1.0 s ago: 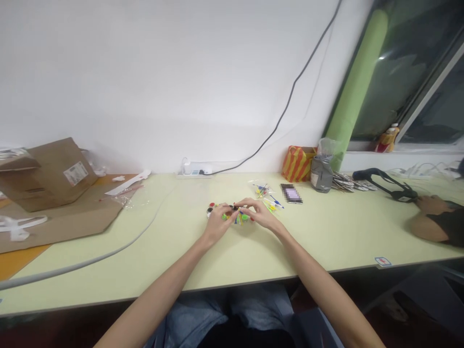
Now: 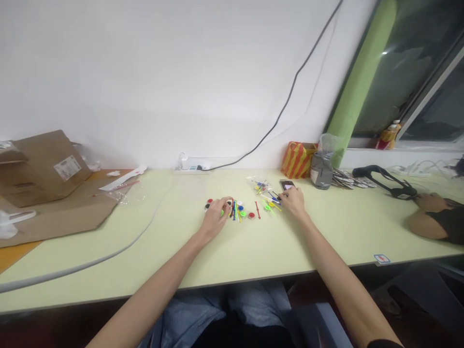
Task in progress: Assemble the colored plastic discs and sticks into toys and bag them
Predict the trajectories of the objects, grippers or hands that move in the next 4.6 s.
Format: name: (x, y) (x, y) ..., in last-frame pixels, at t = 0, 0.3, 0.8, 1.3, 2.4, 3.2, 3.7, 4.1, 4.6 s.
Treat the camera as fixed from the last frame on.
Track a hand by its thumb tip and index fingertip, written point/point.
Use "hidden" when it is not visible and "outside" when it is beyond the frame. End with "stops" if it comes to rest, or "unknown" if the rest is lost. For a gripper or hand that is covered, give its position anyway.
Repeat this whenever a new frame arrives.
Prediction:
red plastic stick: (257, 210) (257, 210) (257, 210) (253, 209) (255, 210) (244, 202) (241, 201) (237, 196) (232, 202)
red plastic disc: (252, 215) (252, 215) (252, 215) (251, 212) (258, 209) (250, 210) (237, 206) (227, 203) (230, 202)
right hand: (280, 194)/(280, 198) (280, 195)/(280, 199) (255, 207)/(257, 208) (246, 213)/(248, 215) (259, 210)/(256, 215) (245, 206)/(245, 206) (240, 205)/(242, 205) (238, 199)/(239, 199) (233, 204)/(233, 204)

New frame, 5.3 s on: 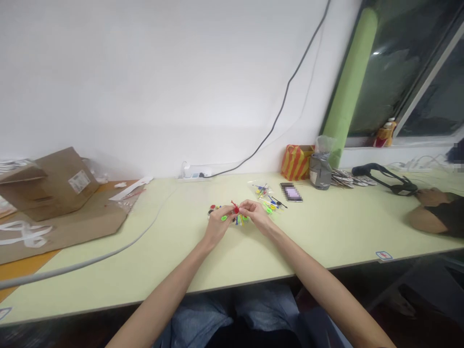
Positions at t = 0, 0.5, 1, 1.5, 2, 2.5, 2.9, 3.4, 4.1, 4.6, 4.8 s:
red plastic stick: (236, 207) (239, 213) (238, 205) (258, 207) (256, 204) hidden hidden hidden hidden (264, 209) (264, 209)
left hand: (237, 214)/(238, 212) (236, 217)/(241, 217) (239, 216)/(239, 206) (222, 208)/(229, 207) (220, 212)/(230, 211) (221, 213)/(232, 211) (228, 211)/(233, 211) (241, 216)/(242, 209) (232, 211)/(233, 209) (228, 210)/(235, 200) (226, 210)/(233, 199)
right hand: (238, 210)/(240, 210) (239, 215)/(242, 214) (242, 207)/(241, 208) (261, 207)/(260, 208) (259, 205)/(253, 205) (251, 209)/(247, 208) (253, 211)/(250, 210) (248, 203)/(246, 205) (242, 209)/(240, 210) (241, 214)/(240, 217) (241, 215)/(239, 217)

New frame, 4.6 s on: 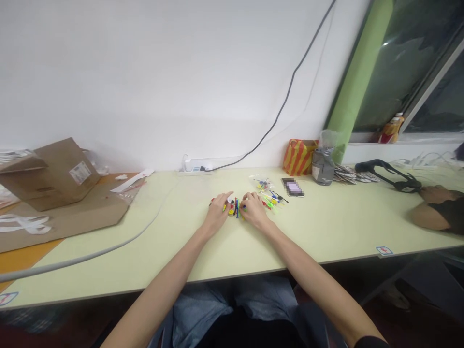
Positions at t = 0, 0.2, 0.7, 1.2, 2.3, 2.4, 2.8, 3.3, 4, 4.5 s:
white plastic stick: (245, 201) (244, 200) (241, 197) (235, 196) (234, 198) (233, 198) (231, 200) (235, 197) (255, 194) (259, 193)
white plastic disc: (230, 200) (229, 200) (226, 194) (235, 200) (235, 198) (235, 199) (235, 199) (236, 198) (255, 196) (260, 194)
left hand: (228, 203)/(235, 194) (227, 203)/(233, 193) (231, 196)/(231, 198) (237, 203)/(238, 204) (239, 202)/(240, 200) (239, 202)/(240, 199) (238, 200)/(240, 197) (237, 200)/(236, 190) (221, 193)/(226, 197) (224, 195)/(228, 191)
right hand: (241, 208)/(241, 211) (241, 209)/(239, 210) (243, 196)/(241, 198) (239, 193)/(239, 197) (239, 194)/(241, 196) (238, 196)/(241, 197) (239, 196)/(241, 198) (239, 197)/(235, 197) (253, 200)/(254, 201) (260, 197)/(257, 197)

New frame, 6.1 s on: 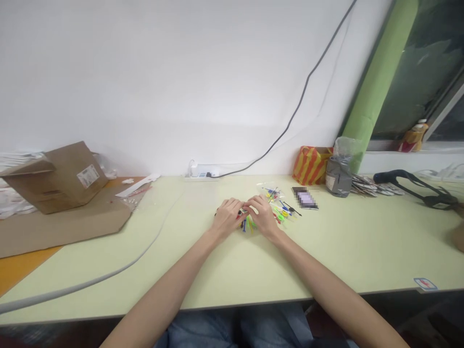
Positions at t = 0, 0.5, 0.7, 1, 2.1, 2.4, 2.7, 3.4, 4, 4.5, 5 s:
blue plastic stick: (244, 225) (244, 225) (244, 225) (243, 222) (247, 204) (242, 206) stops
blue plastic disc: hidden (233, 205) (235, 208) (233, 204) (239, 208) (242, 210) stops
left hand: (248, 213)/(246, 209) (233, 209)/(235, 208) (233, 211)/(238, 210) (230, 208)/(239, 202) (243, 212)/(240, 209) (243, 213)/(243, 211) (245, 212)/(243, 214) (242, 213)/(242, 215) (245, 212)/(243, 214) (249, 211)/(250, 214) (249, 214)/(245, 213)
right hand: (245, 206)/(242, 209) (245, 215)/(245, 216) (246, 217)/(247, 220) (244, 219)/(245, 220) (250, 207)/(249, 208) (247, 208)/(243, 208) stops

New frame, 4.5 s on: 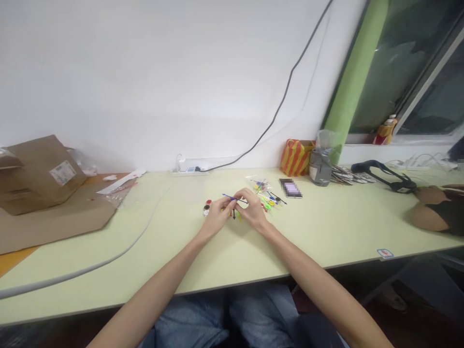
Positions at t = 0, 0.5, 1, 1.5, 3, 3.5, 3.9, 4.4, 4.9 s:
blue plastic stick: (233, 198) (230, 197) (228, 198) (227, 207) (240, 207) stops
blue plastic disc: (233, 199) (232, 199) (228, 199) (227, 207) (240, 207) stops
clear plastic bag: hidden hidden hidden hidden hidden hidden (193, 178) (187, 185) (206, 177)
left hand: (236, 201)/(238, 205) (236, 205)/(233, 204) (229, 203)/(229, 199) (231, 207)/(232, 204) (230, 210)/(242, 205) (239, 207)/(243, 204) (236, 212)/(240, 206) (195, 190)/(187, 187) (203, 194)/(216, 185)
right hand: (237, 203)/(234, 201) (234, 202)/(231, 200) (245, 193)/(241, 193) (232, 204)/(232, 208) (256, 197)/(251, 198) (249, 200)/(240, 191) (242, 199)/(236, 189) (255, 191)/(246, 190) (247, 189)/(237, 184)

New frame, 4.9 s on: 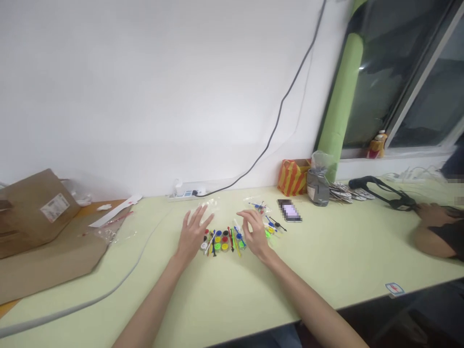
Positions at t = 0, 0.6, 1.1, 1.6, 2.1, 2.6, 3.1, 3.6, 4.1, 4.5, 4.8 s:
red plastic stick: (261, 232) (261, 232) (261, 232) (261, 232) (261, 232) (260, 233) (253, 222) (229, 236) (225, 241) (222, 244) (220, 247)
red plastic disc: (262, 233) (262, 233) (262, 233) (262, 233) (262, 233) (261, 235) (256, 226) (228, 237) (225, 241) (222, 245) (220, 248)
clear plastic bag: (205, 210) (223, 230) (231, 231) (236, 239) (237, 252) (215, 232) (220, 228) (225, 233) (201, 230) (207, 236) (216, 240)
left hand: (202, 225)/(215, 215) (227, 242)/(235, 239) (221, 239)/(229, 220) (214, 239)/(233, 223) (218, 248)/(233, 223) (212, 236)/(209, 214) (214, 234)/(214, 213) (227, 239)/(224, 214) (210, 222)/(200, 212) (218, 231)/(207, 210) (221, 236)/(227, 218)
right hand: (247, 221)/(237, 216) (241, 226)/(245, 214) (251, 225)/(246, 224) (229, 247)/(219, 241) (227, 261)/(216, 256) (262, 226)/(263, 231) (252, 226)/(253, 228) (233, 235)/(228, 226) (264, 223)/(260, 220) (267, 233)/(265, 231) (262, 232)/(263, 234)

